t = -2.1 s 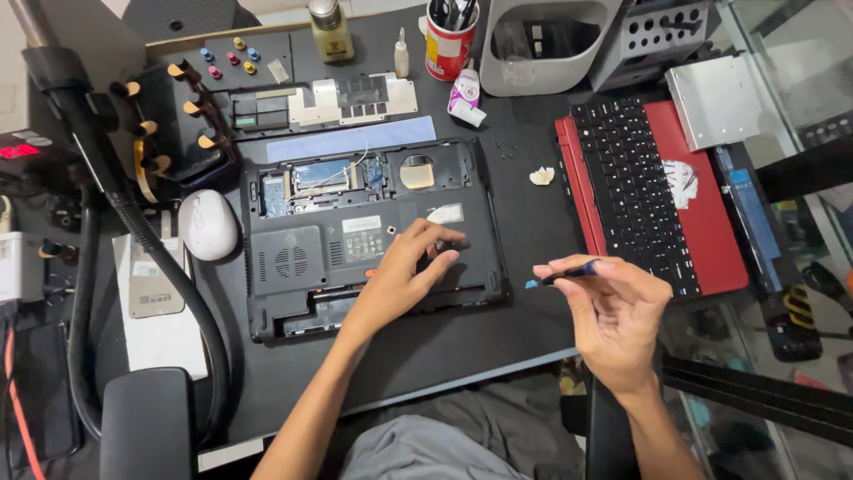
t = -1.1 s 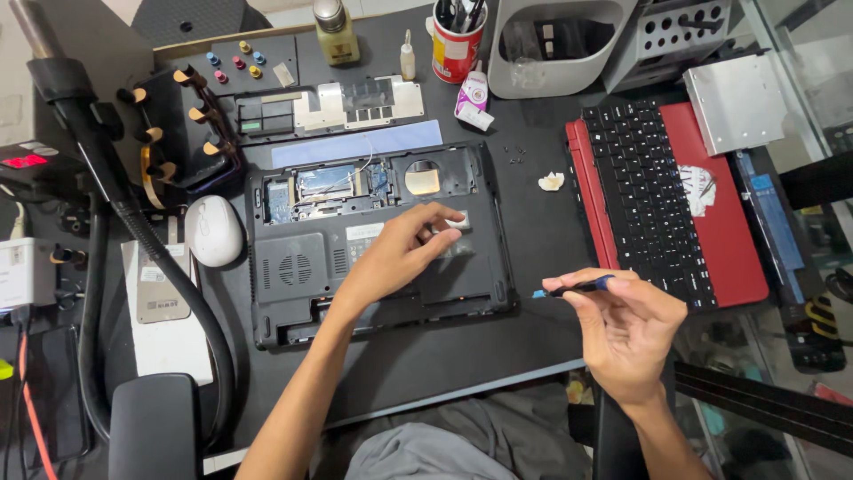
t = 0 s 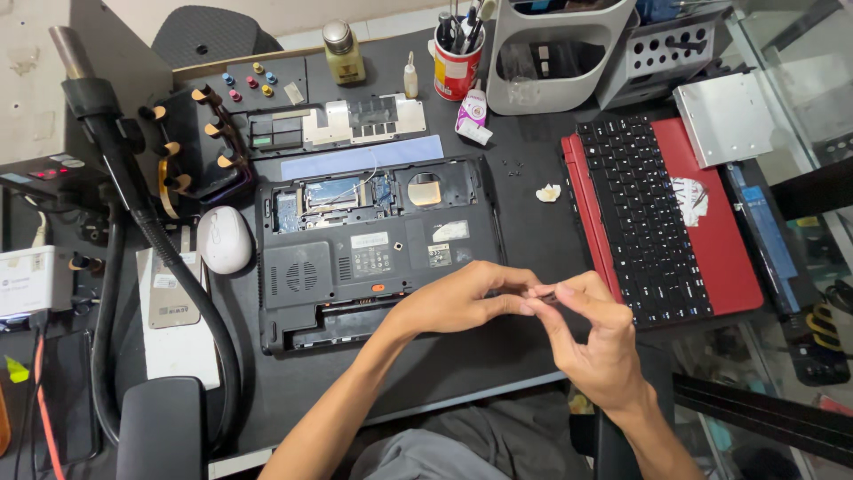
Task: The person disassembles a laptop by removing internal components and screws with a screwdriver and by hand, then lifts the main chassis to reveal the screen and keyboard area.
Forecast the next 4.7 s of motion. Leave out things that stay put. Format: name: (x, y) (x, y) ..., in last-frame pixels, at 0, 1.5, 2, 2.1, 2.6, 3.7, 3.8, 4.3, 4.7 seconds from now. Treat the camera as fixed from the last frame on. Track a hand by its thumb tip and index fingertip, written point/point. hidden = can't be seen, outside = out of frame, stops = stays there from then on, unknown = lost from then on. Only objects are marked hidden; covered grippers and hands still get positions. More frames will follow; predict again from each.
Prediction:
black and blue precision screwdriver: (546, 297) (552, 296) (549, 310) (555, 294) (546, 300) (538, 202) (538, 202) (528, 204) (551, 283)
left hand: (530, 310)/(547, 299) (541, 320)/(559, 293) (548, 330)/(540, 297) (544, 330)/(545, 292) (543, 324)/(537, 292) (502, 167)/(500, 160) (503, 171)/(499, 160) (444, 160)/(429, 152) (288, 203)/(271, 194)
right hand: (537, 310)/(571, 289) (552, 322)/(577, 301) (547, 327)/(575, 305) (558, 312)/(581, 293) (547, 320)/(567, 293) (539, 214)/(548, 185) (537, 215)/(546, 185) (529, 226)/(520, 211) (512, 201)/(510, 189)

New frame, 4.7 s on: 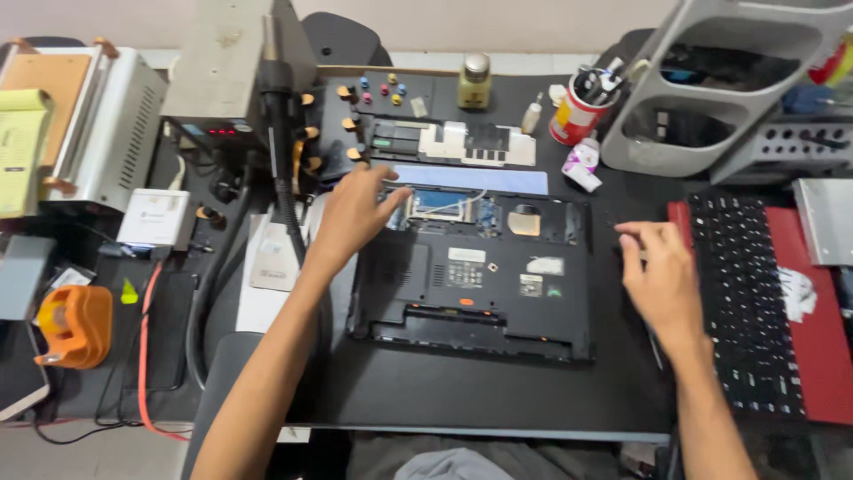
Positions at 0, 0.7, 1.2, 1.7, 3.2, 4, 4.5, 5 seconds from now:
partly disassembled dark grey laptop: (473, 273) (473, 263) (483, 251) (507, 228) (504, 247) (500, 264) (514, 242) (520, 235)
left hand: (407, 190)/(392, 178) (389, 204)/(370, 201) (378, 183)/(370, 191) (356, 179)/(336, 178) (346, 160)/(355, 159) (349, 157)/(360, 158) (376, 169)/(367, 174) (380, 167)/(370, 166)
right hand: (622, 239)/(621, 227) (567, 232)/(601, 227) (603, 212)/(606, 217) (700, 195)/(677, 182) (703, 236)/(698, 219) (703, 251)/(679, 233) (704, 182)/(671, 193) (727, 174)/(697, 192)

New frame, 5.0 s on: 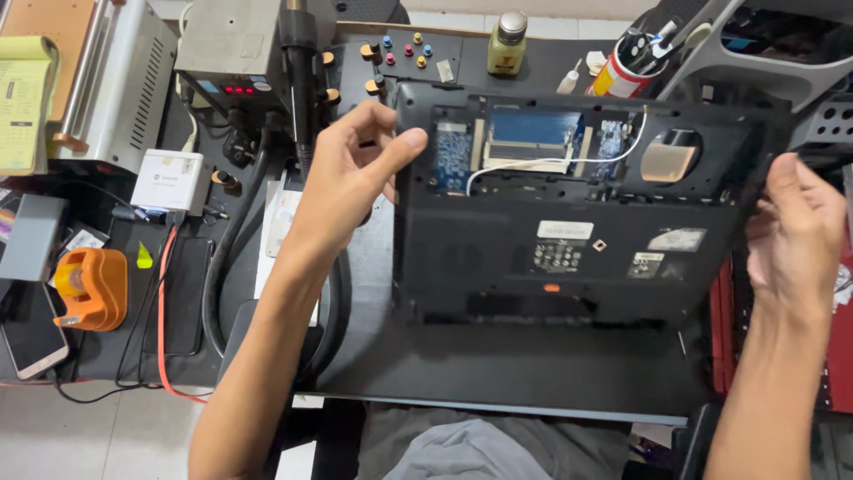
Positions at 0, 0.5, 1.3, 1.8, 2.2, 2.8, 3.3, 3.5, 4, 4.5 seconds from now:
partly disassembled dark grey laptop: (566, 216) (570, 177) (563, 171) (573, 184) (559, 205) (553, 232) (538, 252) (533, 246) (526, 243) (521, 251)
left hand: (420, 138)/(407, 137) (402, 128)/(397, 101) (421, 135)/(409, 65) (561, 195)/(570, 120) (575, 238)/(638, 200) (569, 311)/(594, 277) (550, 384)/(563, 358) (544, 403)/(553, 369) (530, 422)/(541, 391) (526, 417)/(539, 379)
right hand: (787, 158)/(749, 177) (781, 174)/(762, 175) (749, 169)/(778, 126) (706, 164)/(715, 148) (664, 195)/(660, 178) (672, 152)/(687, 141) (672, 147)/(671, 124) (664, 107)/(662, 87) (655, 76)/(660, 72) (640, 112)/(660, 97)

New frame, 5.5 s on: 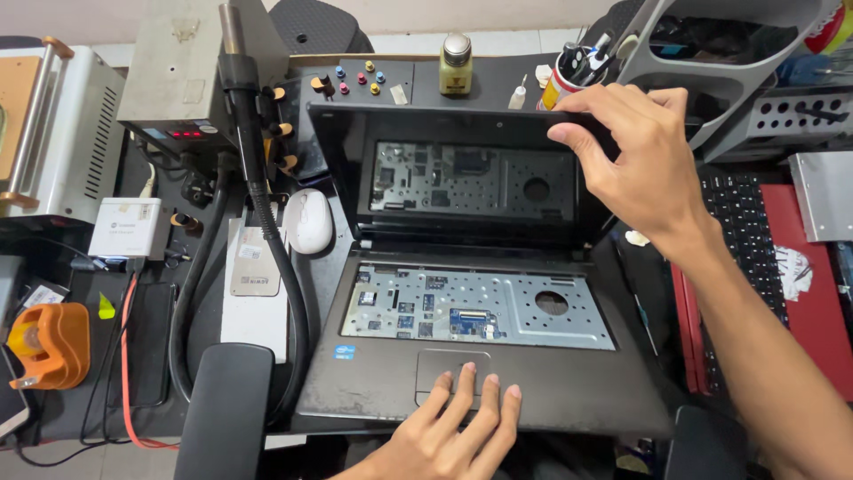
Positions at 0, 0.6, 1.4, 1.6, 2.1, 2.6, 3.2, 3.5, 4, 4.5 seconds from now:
partly disassembled dark grey laptop: (473, 269) (460, 237) (461, 233) (467, 237) (470, 218) (472, 229) (471, 233) (467, 230) (465, 258) (466, 255)
left hand: (494, 421)/(507, 384) (475, 362)/(487, 338) (426, 243)/(394, 198) (418, 242)/(394, 202) (415, 238)/(394, 198) (398, 229)/(379, 199) (377, 201)/(370, 207) (372, 198)/(371, 206) (366, 205)/(371, 197) (372, 202)/(377, 200)
right hand: (553, 133)/(567, 119) (540, 121)/(555, 109) (553, 110)/(563, 99) (560, 106)/(569, 91) (554, 57)/(565, 43) (555, 110)/(567, 91) (568, 133)/(581, 117) (583, 130)/(594, 115) (583, 210)/(587, 198) (584, 198)/(589, 194)

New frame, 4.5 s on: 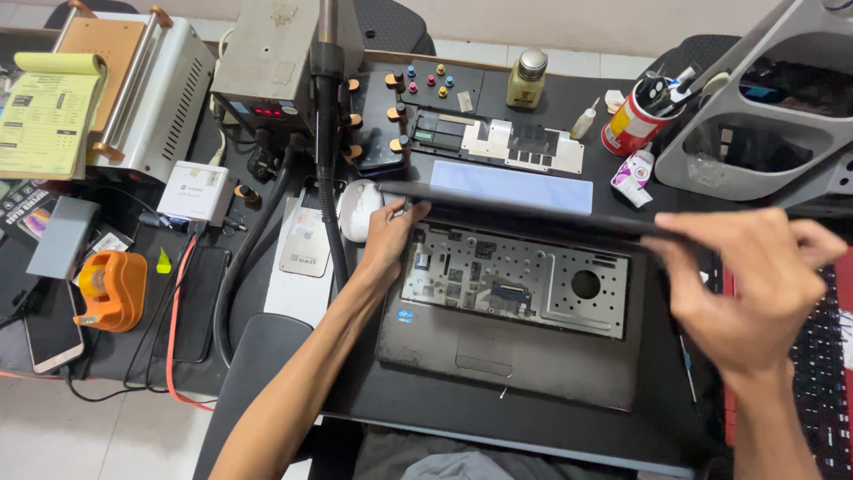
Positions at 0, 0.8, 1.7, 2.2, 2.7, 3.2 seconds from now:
partly disassembled dark grey laptop: (517, 273) (529, 236) (531, 238) (534, 227) stops
left hand: (424, 204)/(429, 203) (429, 206)/(434, 206) (430, 212)/(422, 200) (431, 229)/(413, 195) (416, 232)/(413, 198) (415, 232)/(413, 197)
right hand: (659, 238)/(669, 236) (670, 120)/(707, 91) (636, 302)/(659, 273) (645, 299)/(649, 280) (653, 299)/(658, 277) (658, 303)/(667, 273)

